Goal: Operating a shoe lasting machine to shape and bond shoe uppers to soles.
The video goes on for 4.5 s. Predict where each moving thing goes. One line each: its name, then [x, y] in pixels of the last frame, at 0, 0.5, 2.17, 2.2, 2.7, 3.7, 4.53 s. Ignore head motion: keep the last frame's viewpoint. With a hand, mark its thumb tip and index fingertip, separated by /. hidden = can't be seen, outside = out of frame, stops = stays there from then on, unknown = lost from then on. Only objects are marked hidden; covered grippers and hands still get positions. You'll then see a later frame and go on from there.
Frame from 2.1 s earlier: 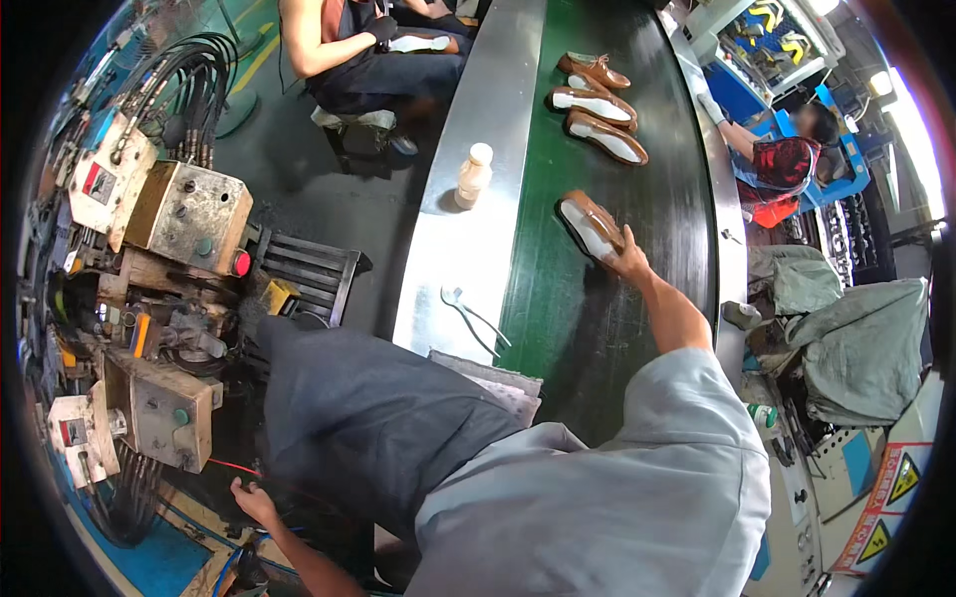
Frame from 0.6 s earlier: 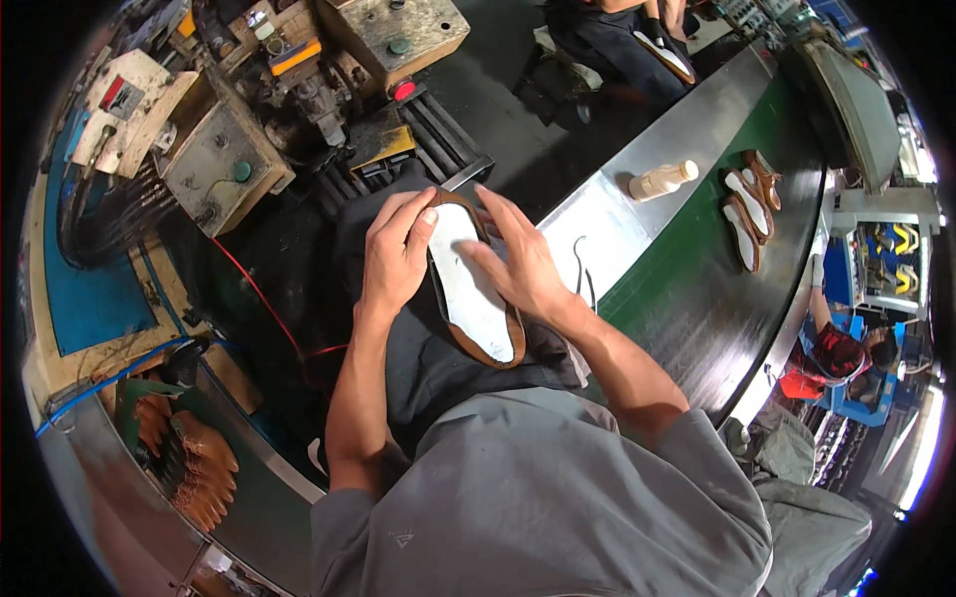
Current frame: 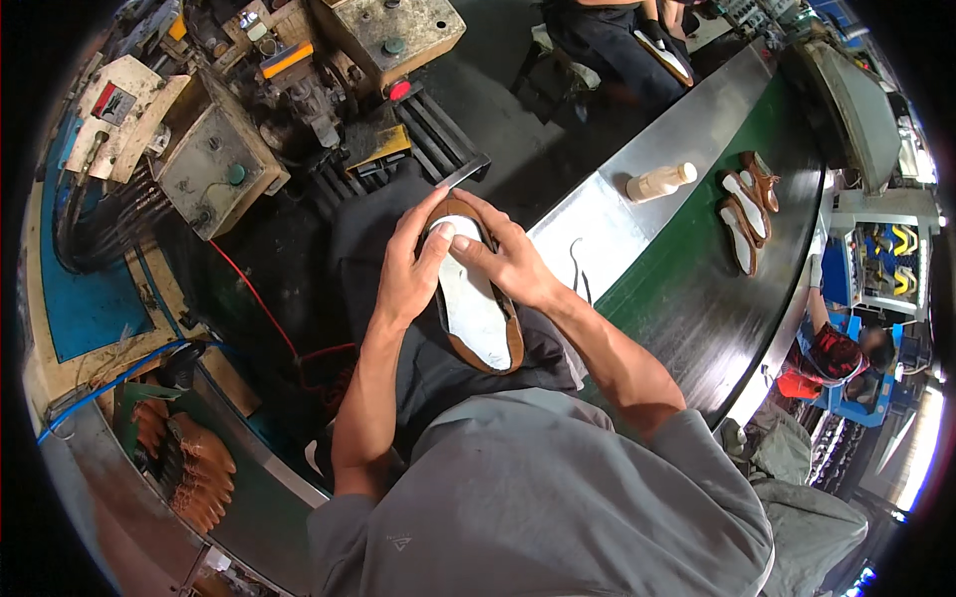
brown leather shoe with white insole: [474, 291] [482, 294] [423, 261] [420, 262] [409, 258] stops
metal lasting pliers: [580, 269] [580, 269] [588, 267] [585, 266] [429, 219] [410, 216] [402, 222]
left hand: [447, 227]/[447, 196] [448, 225]/[452, 199] [418, 283]/[410, 248] [425, 281]/[412, 247] [403, 283]/[387, 243] [390, 231]/[380, 238] [388, 244]/[384, 234]
right hand: [453, 242]/[458, 196] [457, 260]/[474, 200] [576, 293]/[589, 278] [580, 290]/[588, 280] [466, 240]/[488, 249] [450, 238]/[473, 234] [438, 240]/[468, 245]

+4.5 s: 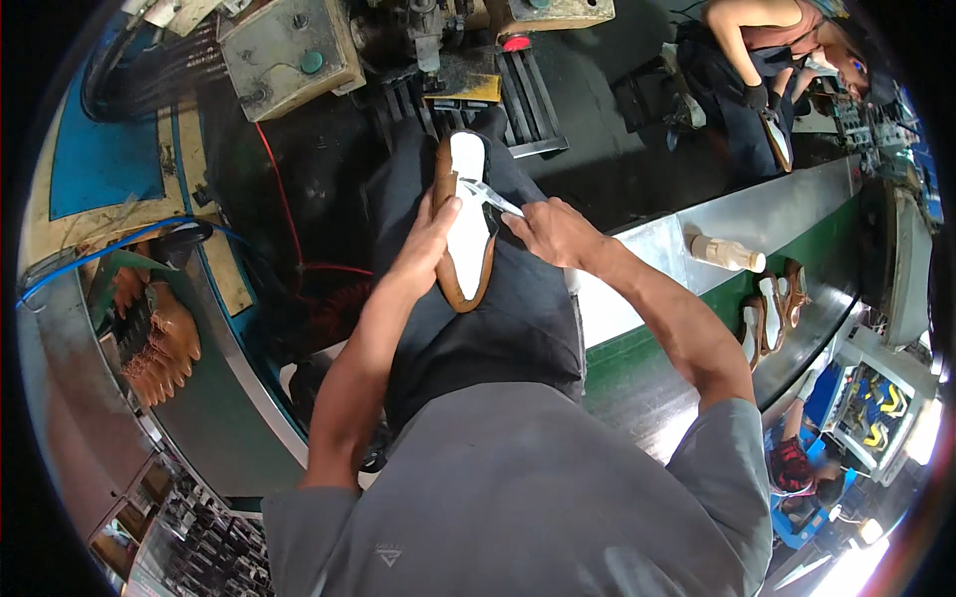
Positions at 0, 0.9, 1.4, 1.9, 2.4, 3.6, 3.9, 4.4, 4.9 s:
brown leather shoe with white insole: [465, 222] [464, 227] [458, 224] [432, 241] [510, 218] [495, 220] [491, 219] stops
metal lasting pliers: [491, 199] [483, 216] [468, 258] [557, 229] [561, 263] [540, 233] [520, 224] [539, 221] [537, 212]
left hand: [452, 202]/[448, 186] [472, 263]/[441, 206] [475, 282]/[436, 213] [393, 212]/[396, 135] [498, 244]/[483, 183] [485, 249]/[456, 201] [481, 251]/[455, 199] [487, 209]/[470, 179] [488, 192]/[479, 173]
right hand: [507, 220]/[533, 236] [495, 249]/[521, 257] [486, 275]/[509, 274] [554, 253]/[567, 271] [567, 289]/[574, 294] [552, 260]/[562, 263] [531, 245]/[539, 234] [550, 249]/[554, 252] [543, 241]/[551, 237]

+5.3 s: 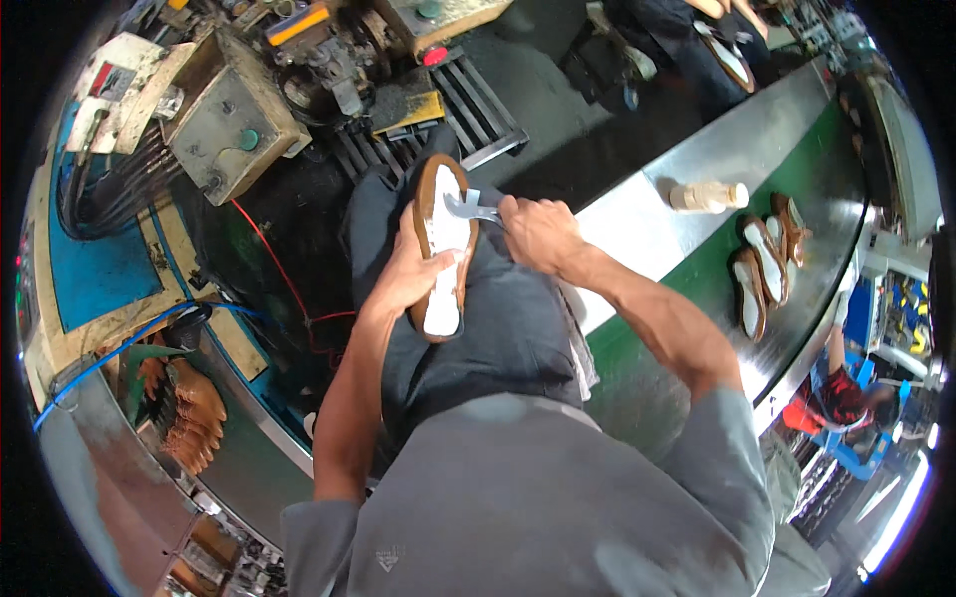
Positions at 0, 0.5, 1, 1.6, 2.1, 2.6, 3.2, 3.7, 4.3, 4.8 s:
brown leather shoe with white insole: [444, 246] [448, 248] [477, 249] [365, 300] [353, 277] outside outside hidden hidden hidden
metal lasting pliers: [472, 210] [471, 239] [543, 263] [614, 291] stops
left hand: [454, 251]/[422, 194] [465, 271]/[431, 202] [456, 270]/[505, 217] [315, 233]/[315, 222] [331, 222]/[333, 216] [386, 204]/[376, 185] [354, 210]/[343, 194] [355, 216]/[344, 197] [365, 211]/[357, 191] [362, 199]/[352, 178]
right hand: [513, 226]/[518, 210] [510, 250]/[516, 235] [561, 260]/[598, 210] [417, 288]/[432, 270] [447, 319]/[392, 305] [320, 36]/outside [275, 35]/[249, 2] outside unknown

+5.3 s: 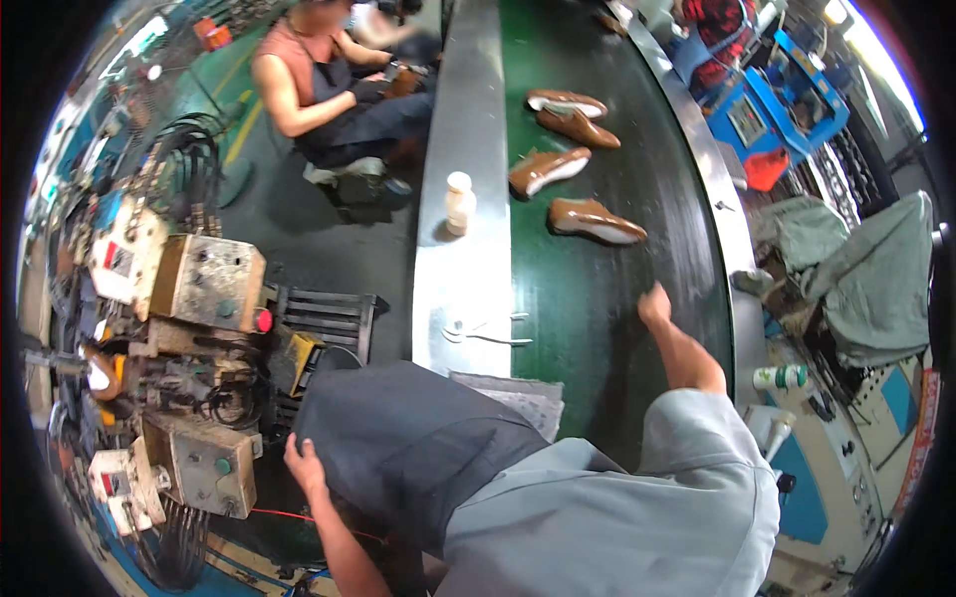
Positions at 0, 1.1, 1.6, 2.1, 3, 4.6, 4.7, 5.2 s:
brown leather shoe with white insole: [102, 373] [102, 373] [102, 373] [102, 373] [102, 373] [217, 516] [217, 507] [215, 479]
brown leather shoe with white insole: [595, 222] [460, 329] [374, 416] [385, 413] [330, 390] [139, 388] [134, 387] hidden
left hand: [321, 424]/[307, 415] [398, 306]/[384, 276] [314, 393]/[314, 380] [333, 381]/[330, 372] [253, 403]/[256, 398] [266, 537]/[281, 488] [264, 525]/[280, 481] [263, 487]/[275, 464]
right hand: [671, 294]/[682, 280] [474, 350]/[474, 313] [346, 382]/[341, 375] [362, 393]/[352, 362] [416, 410]/[374, 396] [189, 411]/[160, 396] [181, 409]/[153, 395] [140, 396]/[121, 379]

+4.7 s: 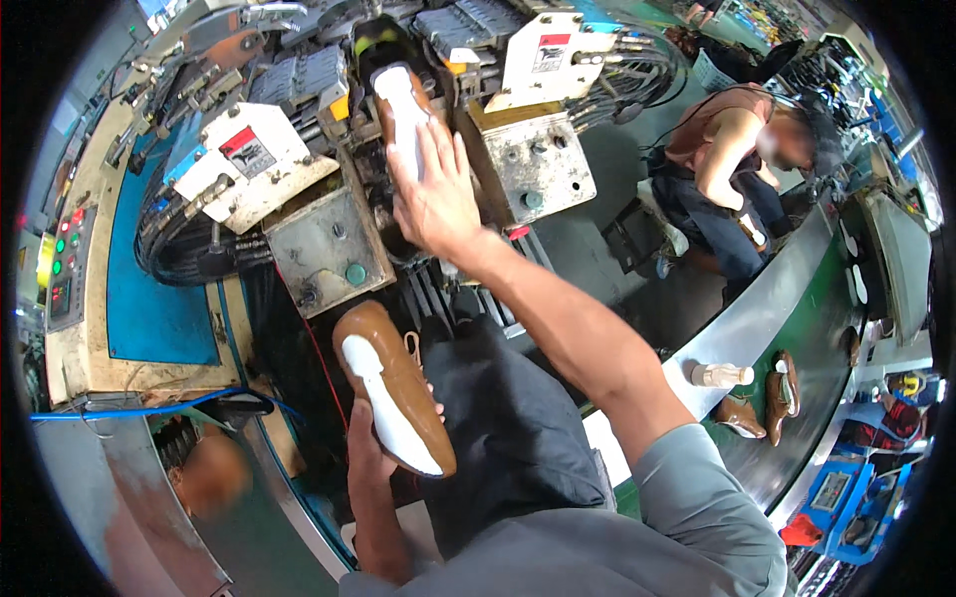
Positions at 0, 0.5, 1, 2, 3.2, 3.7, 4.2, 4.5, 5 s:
brown leather shoe with white insole: [393, 391] [401, 347] [333, 451] [258, 537] stops
brown leather shoe with white insole: [405, 119] hidden hidden [403, 77] [403, 77] [403, 77] [403, 77] [403, 77] [410, 116]
left hand: [353, 399]/[401, 370] [389, 363]/[405, 343] [321, 450]/[320, 441] [284, 512]/[280, 502] [247, 425]/[248, 424] [446, 376]/[440, 359] [418, 344]/[420, 332] [344, 230]/[352, 227] [352, 121]/[367, 135]
right hand: [400, 197]/[394, 147] [367, 120]/[370, 78] unknown

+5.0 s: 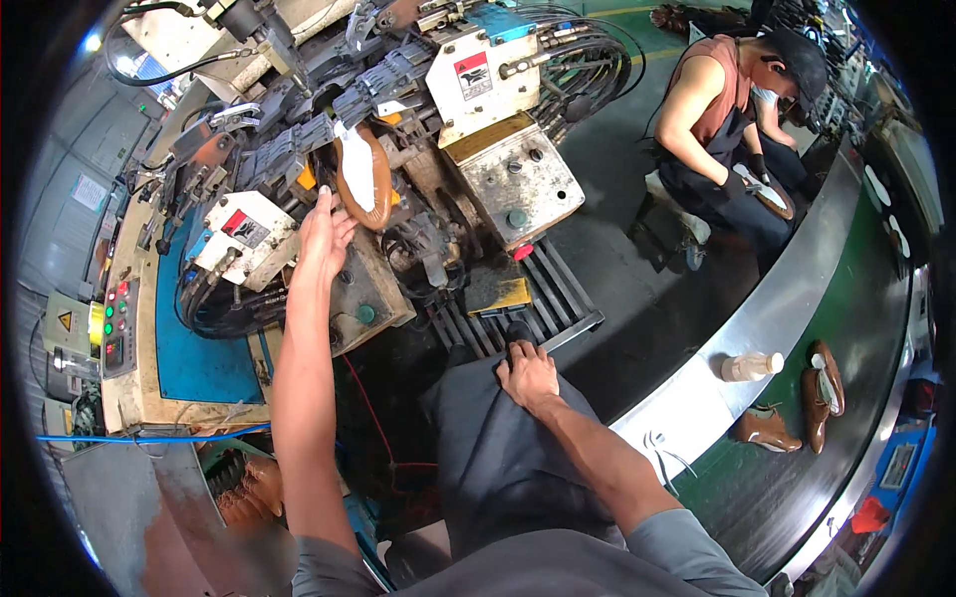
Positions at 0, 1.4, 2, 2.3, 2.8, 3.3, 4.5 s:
brown leather shoe with white insole: [361, 176] [304, 542] hidden hidden hidden hidden hidden
left hand: [326, 188]/[347, 196] [341, 543]/[307, 538] [317, 492]/[308, 478] [415, 433]/[418, 421] [620, 457]/[625, 451] [650, 463]/[651, 455] [616, 414]/[614, 424]
right hand: [503, 365]/[513, 346] [536, 354]/[536, 335] [644, 422]/[646, 408] [711, 513]/[709, 517] [693, 517]/[683, 523] [654, 460]/[641, 463] [698, 438]/[690, 433]

